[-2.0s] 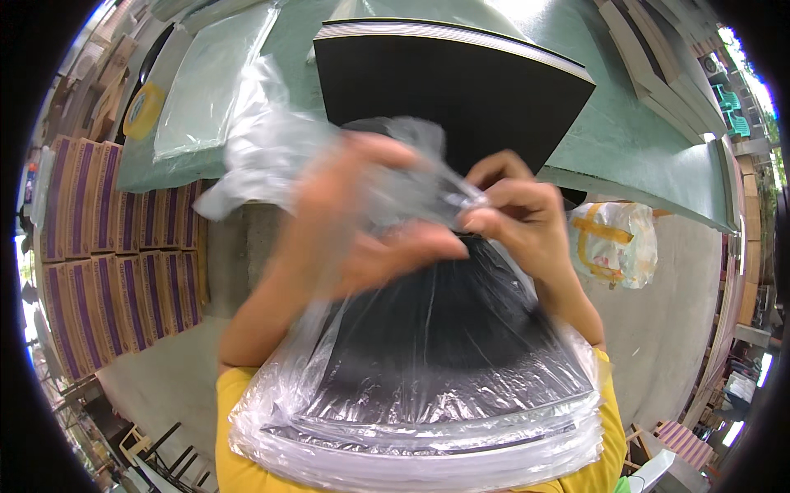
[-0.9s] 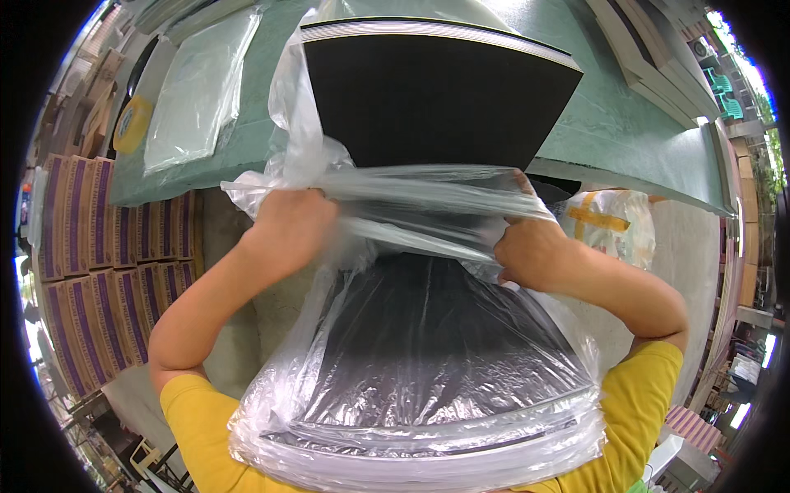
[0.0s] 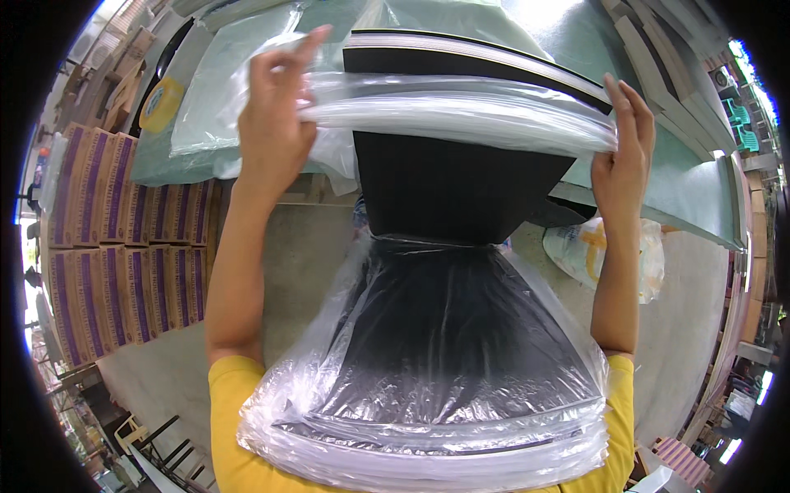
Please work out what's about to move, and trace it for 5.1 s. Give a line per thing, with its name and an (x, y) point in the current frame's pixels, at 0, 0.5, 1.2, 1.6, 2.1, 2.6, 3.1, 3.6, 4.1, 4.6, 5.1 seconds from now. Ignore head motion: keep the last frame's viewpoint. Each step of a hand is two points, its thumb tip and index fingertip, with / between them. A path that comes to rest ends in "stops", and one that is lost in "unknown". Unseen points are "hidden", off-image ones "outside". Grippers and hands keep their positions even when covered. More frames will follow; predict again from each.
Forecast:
black and white board: (454, 154) (459, 260) (441, 327) (456, 331) stops
clear plastic bag: (457, 111) (459, 251) (440, 329) (456, 331) stops
clear plastic bag: (315, 154) (345, 158) (324, 226) (337, 202) (421, 191) (446, 223) (450, 228) (438, 208) (510, 202) (481, 267) (452, 224)
left hand: (296, 98)/(315, 49) (318, 237)/(341, 215) (377, 365)/(401, 354) (483, 185)/(492, 177) (412, 144)/(400, 166) (433, 208)/(420, 205) (424, 198)/(405, 191) (362, 160)/(347, 168) (465, 200)/(465, 193) (457, 291)/(461, 287) (367, 250)/(372, 232)
right hand: (612, 154)/(598, 89) (572, 250)/(557, 239) (537, 381)/(476, 358) (442, 247)/(442, 233) (485, 239)/(496, 237) (475, 216)/(472, 212) (493, 192)/(495, 205) (546, 188)/(530, 211) (560, 175)/(547, 191) (492, 285)/(495, 266) (537, 264)/(538, 253)

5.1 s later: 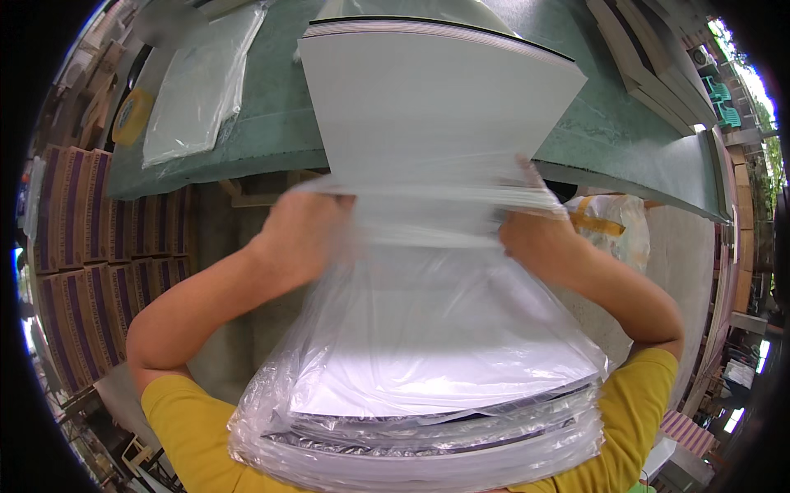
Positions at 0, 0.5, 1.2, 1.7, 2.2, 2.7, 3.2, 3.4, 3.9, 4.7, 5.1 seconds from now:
black and white board: (432, 121) (432, 121) (432, 230) (410, 298) (452, 305) (432, 344) stops
clear plastic bag: (426, 212) (360, 113) (423, 228) (417, 306) (462, 304) (432, 344) stops
clear plastic bag: hidden hidden hidden hidden (421, 8) (425, 14) outside outside (478, 195) (379, 162) (437, 187)
left hand: (339, 246)/(343, 226) (214, 100)/(220, 72) (319, 236)/(327, 227) (355, 388)/(400, 375) (389, 254)/(394, 242) (383, 250)/(390, 241) (383, 247)/(387, 240) (374, 233)/(379, 219) (399, 202)/(401, 209) (418, 222)/(406, 165) (357, 214)/(369, 194)
right hand: (517, 246)/(516, 234) (568, 131)/(552, 84) (499, 227)/(491, 216) (521, 333)/(486, 332) (572, 29)/(552, 31) (504, 33)/(507, 35) outside outside (572, 116)/(493, 123) (427, 187)/(405, 187) (518, 149)/(500, 153)

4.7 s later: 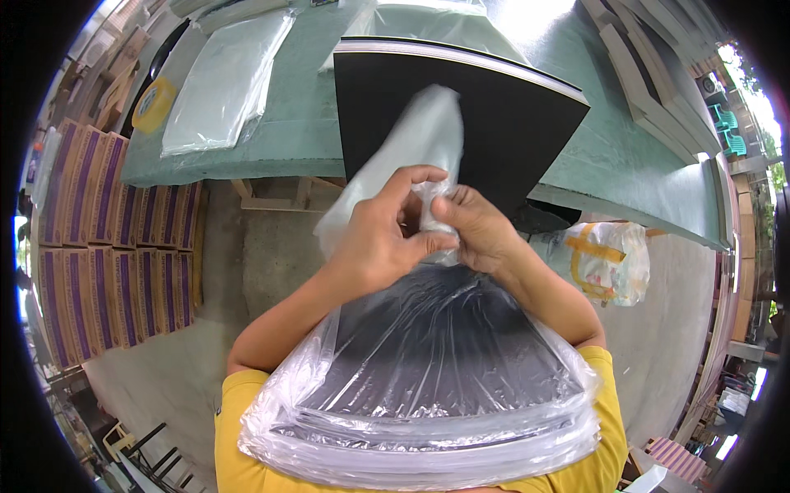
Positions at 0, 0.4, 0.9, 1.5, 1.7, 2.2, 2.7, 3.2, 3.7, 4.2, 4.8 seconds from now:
clear plastic bag: (401, 173) (451, 201) (452, 224) (460, 259) (473, 228) (472, 242) (440, 189) (457, 224) (484, 286) (424, 261) (459, 126)
clear plastic bag: hidden hidden (236, 213) (288, 194) (262, 223) (234, 223) (319, 210) (296, 175) (343, 282) (297, 166) (326, 227)
left hand: (432, 231)/(425, 178) (371, 221)/(384, 203) (227, 203)/(234, 191) (481, 241)/(474, 204) (392, 220)/(388, 188) (224, 205)/(226, 191) (351, 181)/(342, 187) (464, 230)/(447, 228) (390, 252)/(420, 247) (351, 239)/(350, 238) (296, 167)/(297, 152)
right hand: (443, 199)/(422, 199) (528, 172)/(512, 174) (509, 232)/(497, 230) (495, 217)/(484, 225) (572, 194)/(546, 191) (548, 207)/(539, 202) (547, 168)/(527, 216) (467, 227)/(465, 183) (525, 320)/(512, 329) (504, 310)/(500, 300) (604, 118)/(621, 96)

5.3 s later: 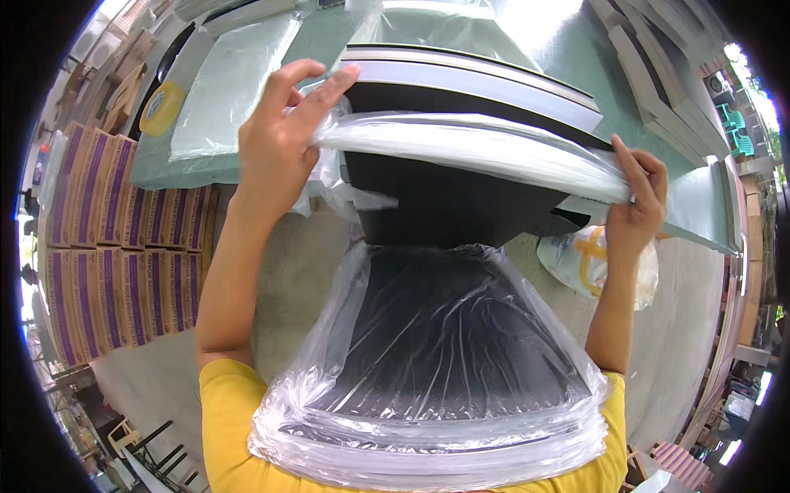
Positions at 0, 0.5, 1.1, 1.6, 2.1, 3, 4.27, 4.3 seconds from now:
black and white board: (457, 179) (472, 201) (448, 332) (448, 340) (450, 333) stops
clear plastic bag: (469, 148) (472, 190) (448, 332) (448, 340) (450, 333) stops
clear plastic bag: (339, 187) (293, 246) (320, 251) (315, 228) (411, 229) (462, 244) (423, 227) (417, 226)
left hand: (306, 122)/(355, 74) (283, 201)/(299, 174) (342, 230)/(341, 218) (412, 246)/(409, 237) (422, 128)/(412, 151) (441, 215)/(429, 214) (374, 205)/(365, 202) (348, 192)/(341, 189)
right hand: (622, 192)/(616, 145) (635, 215)/(635, 180) (549, 223)/(538, 221) (459, 275)/(460, 265) (460, 254)/(455, 243) (498, 166)/(474, 201) (483, 217)/(479, 220) (493, 217)/(489, 220)

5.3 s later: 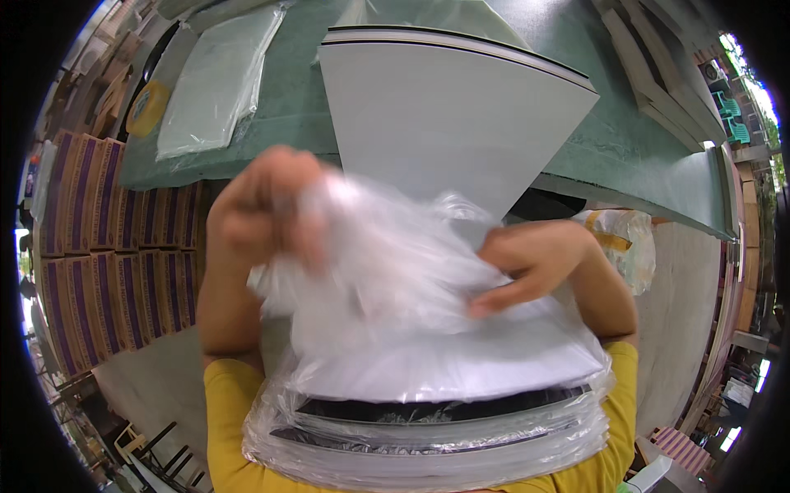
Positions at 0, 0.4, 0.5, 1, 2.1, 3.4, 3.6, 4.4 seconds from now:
black and white board: (447, 126) (447, 126) (447, 126) (447, 126) (445, 265) (438, 375) (439, 387) (443, 383)
clear plastic bag: (389, 265) (495, 251) (494, 242) (407, 203) (445, 265) (437, 375) (439, 387) (443, 383)
clear plastic bag: hidden (331, 232) (310, 210) (244, 214) (327, 196) (283, 327) (320, 239) (433, 195)
left hand: (335, 255)/(342, 263) (421, 362)/(426, 355) (385, 324)/(390, 313) (315, 236)/(309, 233) (350, 251)/(347, 243) (339, 308)/(358, 290) (421, 343)/(417, 344) (391, 152)/(369, 140)
right hand: (495, 292)/(475, 270) (531, 226)/(520, 203) (548, 215)/(534, 189) (546, 222)/(540, 201) (505, 244)/(506, 239) (542, 323)/(480, 283) (472, 358)/(435, 319) (454, 279)/(439, 223)

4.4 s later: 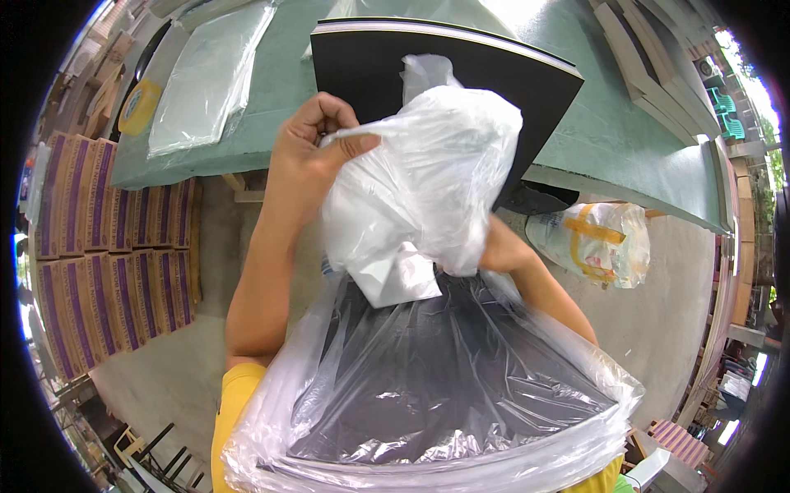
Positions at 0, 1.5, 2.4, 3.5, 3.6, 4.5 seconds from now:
black and white board: (438, 80) (438, 80) (438, 80) (438, 80) (438, 80) (438, 169)
clear plastic bag: (422, 185) (474, 225) (360, 187) (418, 225) (406, 234) (450, 120)
left hand: (380, 143)/(358, 131) (237, 247)/(237, 244) (440, 259)/(432, 199) (334, 246)/(331, 232) (326, 255)/(324, 245) (289, 101)/(306, 54)
right hand: (444, 269)/(429, 214) (595, 185)/(577, 185) (454, 208)/(458, 212) (508, 271)/(499, 247) (498, 269)/(491, 252) (619, 170)/(619, 136)

